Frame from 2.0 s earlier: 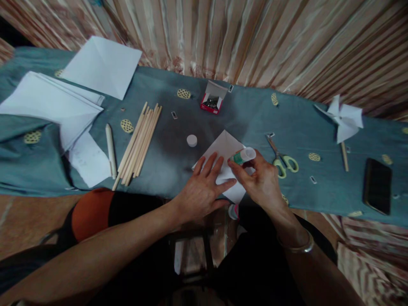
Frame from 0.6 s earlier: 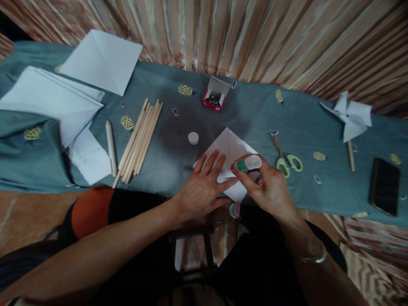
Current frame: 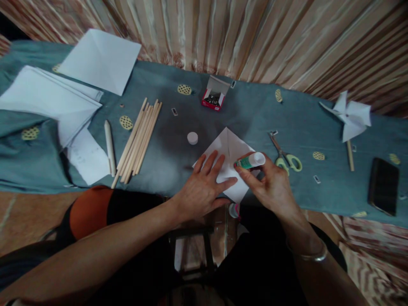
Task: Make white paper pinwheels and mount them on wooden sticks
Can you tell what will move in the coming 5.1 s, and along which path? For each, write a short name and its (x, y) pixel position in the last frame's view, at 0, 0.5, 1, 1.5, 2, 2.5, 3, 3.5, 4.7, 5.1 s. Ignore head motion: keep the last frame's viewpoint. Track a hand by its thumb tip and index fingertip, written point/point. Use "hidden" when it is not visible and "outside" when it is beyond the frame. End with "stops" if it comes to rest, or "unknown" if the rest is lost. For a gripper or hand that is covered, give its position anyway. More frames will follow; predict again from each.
green and white glue stick: (250, 161) (250, 157) (245, 154) (256, 155) (264, 143) (246, 142) (239, 145) (235, 148) (199, 132) (199, 132)
white glue stick cap: (193, 138) (193, 138) (193, 138) (193, 138) (191, 138) (208, 134) (208, 137) (212, 143) (180, 134) (180, 134)
white pinwheel paper: (227, 163) (227, 163) (227, 163) (227, 164) (231, 165) (231, 165) (231, 165) (231, 165) (235, 159) (236, 158)
left hand: (228, 203)/(237, 180) (228, 203)/(237, 179) (228, 203)/(237, 180) (228, 202)/(237, 180) (194, 144)/(198, 128) (211, 144)/(207, 130) (212, 146)/(208, 132) (213, 151)/(211, 138) (227, 195)/(235, 182) (228, 183)/(232, 183)
right hand: (238, 168)/(242, 164) (238, 164)/(242, 159) (234, 161)/(239, 158) (245, 157)/(245, 159) (269, 137)/(255, 140) (251, 144)/(248, 139) (244, 147)/(241, 142) (238, 151)/(236, 145) (252, 184)/(237, 176) (247, 189)/(238, 178)

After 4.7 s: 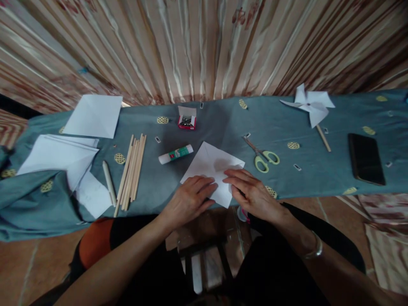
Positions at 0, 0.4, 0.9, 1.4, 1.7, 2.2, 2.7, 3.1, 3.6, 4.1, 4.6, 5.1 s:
white pinwheel paper: (213, 169) (213, 168) (211, 168) (211, 168) (211, 168) (210, 167) (211, 170) (213, 175) stops
left hand: (214, 202)/(219, 188) (211, 191)/(217, 190) (209, 191)/(216, 183) (209, 189)/(215, 185) (209, 189)/(214, 185) (211, 192)/(214, 185) (210, 192)/(213, 186) (196, 183)/(203, 180) (219, 208)/(220, 196) (215, 207)/(218, 204) (214, 208)/(225, 199) (214, 205)/(220, 198)
right hand: (234, 187)/(220, 183) (231, 192)/(221, 184) (218, 183)/(217, 184) (218, 183)/(218, 183) (221, 182)/(215, 178) (218, 185)/(206, 176) (229, 175)/(218, 160) (242, 178)/(232, 172) (242, 183)/(231, 177) (235, 199)/(228, 195) (226, 190)/(225, 192) (225, 188)/(224, 191)

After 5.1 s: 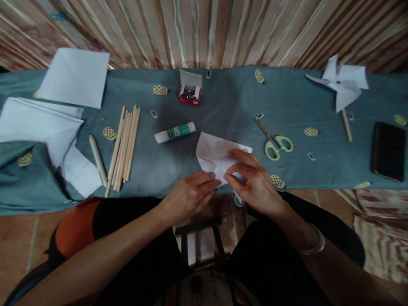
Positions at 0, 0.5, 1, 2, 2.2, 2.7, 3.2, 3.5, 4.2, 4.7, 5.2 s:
white pinwheel paper: (219, 159) (219, 159) (218, 159) (218, 159) (219, 158) (217, 158) (216, 156) (211, 154) (214, 161) (214, 163) (212, 160)
left hand: (215, 192)/(222, 185) (214, 192)/(223, 185) (216, 193)/(221, 186) (196, 166)/(202, 164) (205, 174)/(214, 167) (220, 187)/(223, 182) (220, 187)/(223, 183) (219, 186)/(219, 185) (208, 187)/(211, 183) (206, 192)/(210, 188) (209, 196)/(216, 188)
right hand: (228, 174)/(227, 178) (229, 174)/(218, 169) (228, 178)/(213, 169) (246, 167)/(234, 156) (243, 170)/(233, 160) (243, 170)/(232, 161) (230, 166)/(220, 158) (214, 159)/(210, 160) (238, 170)/(223, 165) (229, 183)/(224, 183) (222, 172)/(221, 174)

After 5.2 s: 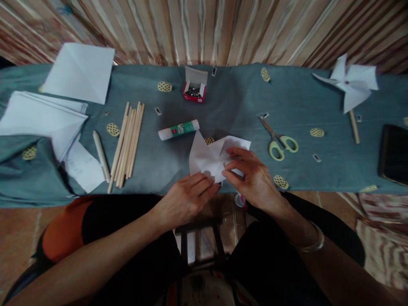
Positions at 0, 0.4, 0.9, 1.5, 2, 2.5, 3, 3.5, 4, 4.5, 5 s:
left hand: (212, 195)/(219, 187) (213, 192)/(219, 184) (212, 191)/(220, 183) (213, 192)/(220, 183) (212, 193)/(217, 184) (214, 190)/(219, 180) (209, 184)/(216, 176) (218, 188)/(220, 177) (220, 192)/(225, 185) (214, 191)/(219, 186) (217, 196)/(225, 187)
right hand: (225, 171)/(224, 173) (224, 168)/(224, 173) (225, 168)/(224, 173) (224, 173)/(211, 165) (226, 173)/(212, 166) (225, 174)/(211, 166) (245, 153)/(242, 138) (246, 162)/(246, 153) (253, 163)/(246, 155) (251, 182)/(238, 178) (234, 175)/(230, 176)

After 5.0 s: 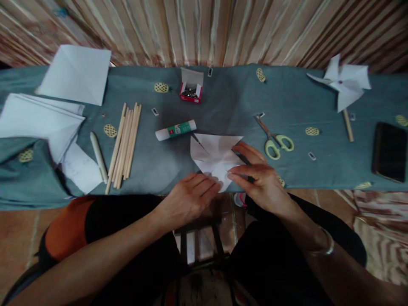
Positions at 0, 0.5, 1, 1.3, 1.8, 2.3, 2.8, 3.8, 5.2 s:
left hand: (214, 196)/(222, 187) (214, 197)/(223, 187) (214, 197)/(223, 187) (216, 198)/(223, 188) (217, 198)/(223, 188) (217, 198)/(222, 190) (218, 196)/(221, 191) (217, 192)/(224, 183) (203, 179)/(215, 174)
right hand: (231, 174)/(227, 176) (226, 169)/(225, 173) (225, 170)/(226, 173) (225, 171)/(226, 173) (226, 171)/(225, 174) (225, 172)/(219, 168) (225, 179)/(215, 168) (229, 175)/(212, 164) (245, 148)/(244, 141)

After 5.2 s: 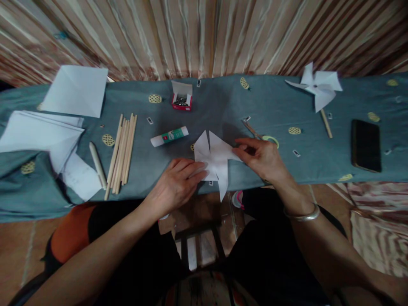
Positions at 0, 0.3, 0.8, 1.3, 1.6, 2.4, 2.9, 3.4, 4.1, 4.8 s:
white pinwheel paper: (215, 161) (216, 163) (217, 164) (226, 155) (227, 141) (217, 161) (215, 163) (219, 166) (227, 172) (229, 158)
left hand: (196, 181)/(207, 175) (197, 181)/(208, 174) (195, 178)/(207, 169) (198, 170)/(187, 138) (203, 158)/(197, 140) (204, 163)/(206, 141) (199, 158)/(200, 138) (204, 154)/(207, 137) (234, 154)/(234, 135) (217, 173)/(219, 172)
right hand: (234, 149)/(233, 143) (239, 145)/(238, 141) (227, 153)/(227, 142) (248, 146)/(249, 145) (254, 136)/(255, 135) (251, 171)/(242, 159) (246, 176)/(236, 166) (246, 175)/(237, 170) (241, 172)/(235, 174) (245, 181)/(239, 181)

